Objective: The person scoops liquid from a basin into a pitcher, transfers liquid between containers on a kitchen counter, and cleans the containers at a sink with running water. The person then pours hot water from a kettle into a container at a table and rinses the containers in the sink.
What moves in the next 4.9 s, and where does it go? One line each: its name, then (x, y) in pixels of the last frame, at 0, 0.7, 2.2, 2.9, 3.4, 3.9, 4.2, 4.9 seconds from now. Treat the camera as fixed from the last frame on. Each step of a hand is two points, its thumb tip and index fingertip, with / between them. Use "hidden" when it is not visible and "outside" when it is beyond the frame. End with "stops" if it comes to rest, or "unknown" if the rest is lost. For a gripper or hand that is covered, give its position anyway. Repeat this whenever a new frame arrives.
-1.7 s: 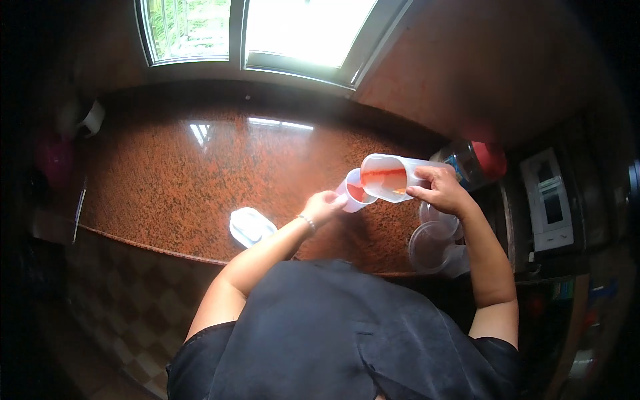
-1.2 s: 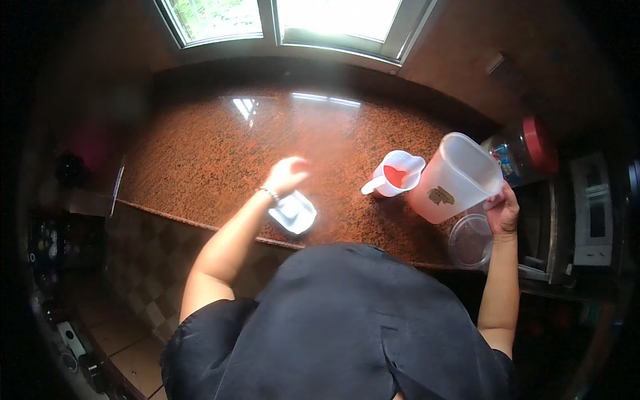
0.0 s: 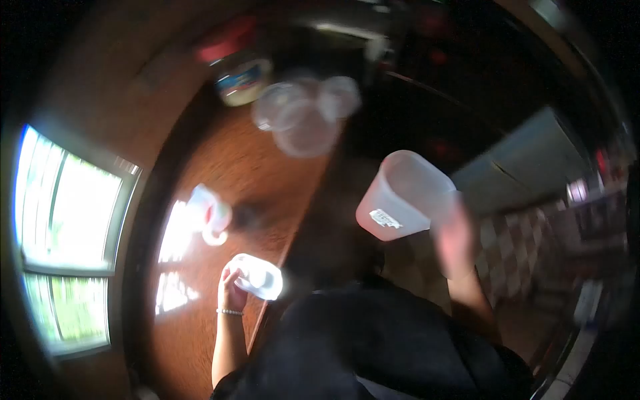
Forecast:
large translucent plastic pitcher: (404, 197) (550, 322) (598, 200) (598, 166) (597, 153) (608, 174) (610, 183) (609, 188)
white oval plastic lid: (256, 277) (503, 284) (581, 199) (583, 156) (576, 131) (594, 141) (600, 153) (610, 179)
left hand: (236, 270)/(237, 260) (504, 262)/(505, 265) (579, 187)/(581, 192) (581, 146)/(582, 150) (574, 124)/(575, 126) (595, 140)/(595, 140) (602, 152)/(602, 153) (614, 181)/(613, 183)
right hand: (451, 207)/(446, 207) (553, 340)/(555, 339) (603, 208)/(601, 209) (601, 170)/(600, 171) (601, 159)/(600, 159) (610, 177)/(609, 177) (612, 184)/(611, 185) (610, 186)/(609, 188)

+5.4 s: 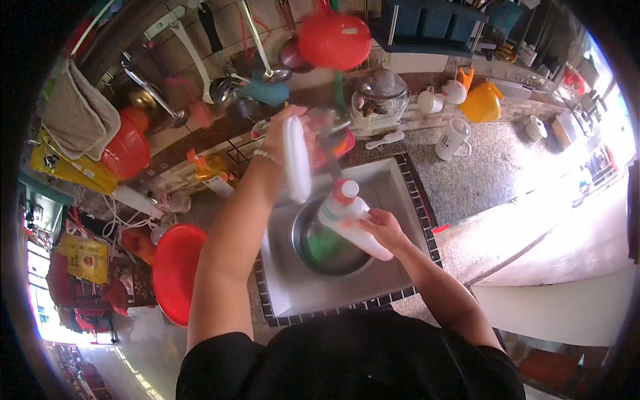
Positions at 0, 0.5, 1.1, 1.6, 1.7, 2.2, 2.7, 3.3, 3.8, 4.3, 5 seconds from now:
large translucent plastic pitcher: (352, 226) (335, 224) (332, 212) (341, 232) (332, 251) (287, 267) (291, 264) (166, 351) (156, 351) (154, 337) (151, 321)
white oval plastic lid: (296, 160) (290, 272) (305, 281) (293, 286) (285, 288) (254, 296) (247, 298) stops
left hand: (302, 110)/(322, 119) (269, 236)/(282, 248) (283, 249)/(294, 260) (268, 257)/(281, 266) (255, 261)/(269, 270) (221, 294)/(236, 295) (251, 316)/(250, 311) (190, 373)/(193, 350) (156, 374)/(160, 362) (152, 355)/(156, 348) (139, 329)/(149, 329)
right hand: (357, 224)/(360, 220) (359, 217)/(355, 212) (362, 212)/(355, 205) (362, 234)/(358, 227) (354, 247)/(350, 241) (320, 267)/(308, 253) (323, 257)/(316, 246) (156, 337)/(157, 340) (155, 328)/(157, 326) (177, 302)/(180, 304) (183, 305)/(186, 306)

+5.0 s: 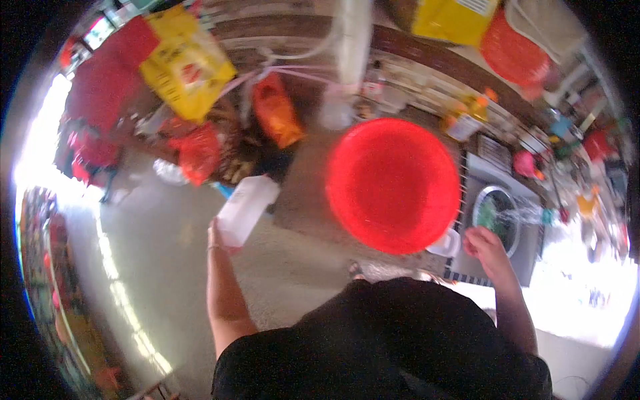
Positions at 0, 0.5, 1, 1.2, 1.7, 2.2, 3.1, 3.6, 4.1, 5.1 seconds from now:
large translucent plastic pitcher: (245, 211) (244, 224) (333, 203) (493, 237) (514, 230) (515, 224) (518, 223) (510, 228) (500, 234) (497, 227)
green dishcloth: (487, 215) (487, 215) (487, 215) (487, 215) hidden hidden (498, 224) (487, 226) (475, 228) (504, 234)
left hand: (215, 217)/(228, 221) (216, 246)/(230, 239) (284, 252)/(292, 238) (481, 255)/(474, 246) (495, 228)/(494, 227) (522, 223)/(513, 201) (517, 236)/(516, 208) (527, 234)/(526, 213) (517, 238)/(522, 229) (502, 240)/(509, 219)
right hand: (471, 235)/(468, 236) (461, 240)/(460, 242) (501, 236)/(499, 238) (524, 225)/(517, 224) (534, 221)/(530, 216) (534, 208)/(528, 206) (508, 220)/(505, 218) (507, 228)/(504, 223) (490, 240)/(487, 235) (509, 234)/(505, 230)

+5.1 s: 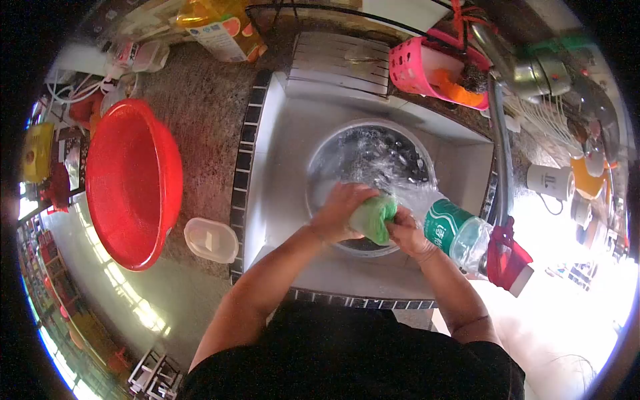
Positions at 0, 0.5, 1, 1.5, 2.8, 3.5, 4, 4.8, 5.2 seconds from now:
large translucent plastic pitcher: (348, 208) (361, 212) (369, 228) (367, 220) (366, 215) (356, 208) (361, 196) (352, 200) (370, 186)
green dishcloth: (376, 218) hidden hidden hidden hidden (376, 212) (408, 150) (364, 181) (369, 191)
left hand: (363, 232)/(379, 194) (375, 233)/(385, 196) (369, 254)/(381, 222) (366, 247)/(379, 208) (374, 235)/(384, 201) (369, 229)/(379, 187) (375, 186)/(357, 160) (343, 184)/(356, 195) (355, 195)/(383, 197)
right hand: (384, 220)/(380, 210) (399, 202)/(403, 192) (356, 227)/(356, 219) (359, 228)/(355, 222) (383, 229)/(385, 220) (386, 205)/(379, 205) (396, 169)/(406, 159) (358, 195)/(367, 183) (378, 165)/(386, 162)

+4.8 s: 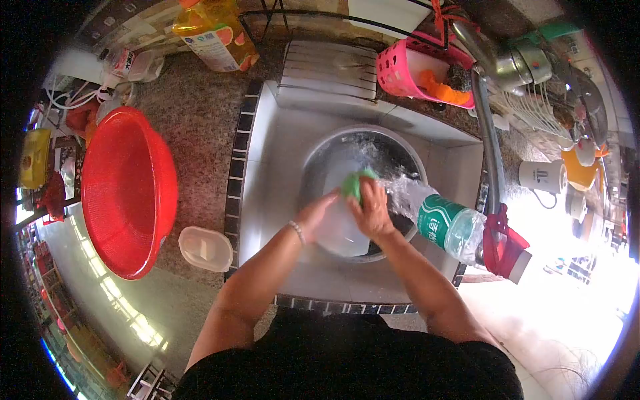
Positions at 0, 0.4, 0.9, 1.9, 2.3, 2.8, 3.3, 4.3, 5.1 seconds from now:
large translucent plastic pitcher: (345, 205) (362, 190) (354, 191) (359, 248) (349, 243) (353, 238) (347, 213) (383, 200) (438, 223)
green dishcloth: (357, 185) (363, 197) (377, 229) (356, 213) (348, 192) (391, 231) (388, 213) hidden (401, 199)
left hand: (336, 189)/(349, 200) (348, 199)/(376, 201) (338, 180)/(363, 175) (368, 247)/(342, 208) (360, 245)/(336, 207) (348, 254)/(337, 209) (324, 209)/(348, 210) (365, 192)/(362, 176) (424, 185)/(434, 183)
right hand: (351, 199)/(360, 187) (370, 170)/(378, 168) (360, 220)/(371, 209) (358, 200)/(357, 193) (340, 197)/(347, 179) (365, 208)/(370, 207) (403, 185)/(399, 182) (396, 239)/(410, 199) (424, 251)/(442, 222)

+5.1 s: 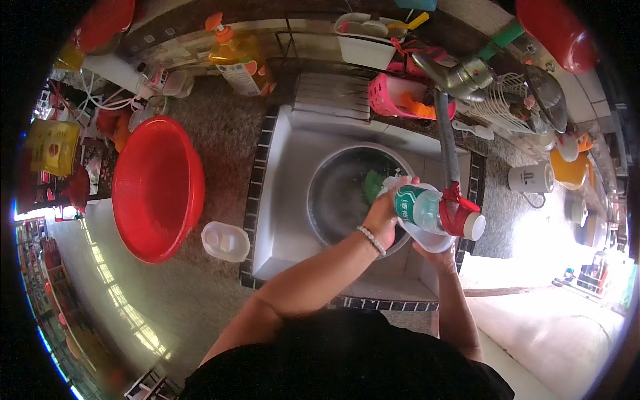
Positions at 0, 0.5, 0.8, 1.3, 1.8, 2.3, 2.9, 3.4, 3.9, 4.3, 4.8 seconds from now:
large translucent plastic pitcher: (420, 215) (394, 218) (381, 209) (360, 213) (363, 210) (371, 197) (396, 235) (412, 227) (352, 184) (332, 191) (306, 241)
left hand: (401, 180)/(411, 179) (360, 185)/(372, 186) (334, 200)/(315, 181) (376, 229)/(354, 224) (397, 220)/(380, 215) (349, 181)/(348, 191) (367, 189)/(368, 193) (389, 165)/(390, 165) (305, 171)/(299, 168) (275, 181)/(285, 185) (258, 206)/(268, 214)
right hand: (413, 244)/(426, 217) (394, 243)/(410, 215) (392, 241)/(400, 207) (431, 197)/(419, 191) (400, 194)/(401, 178) (394, 214)/(395, 192) (410, 230)/(402, 235) (442, 215)/(425, 215) (421, 177)/(405, 173) (403, 168)/(385, 164) (369, 213)/(353, 217)

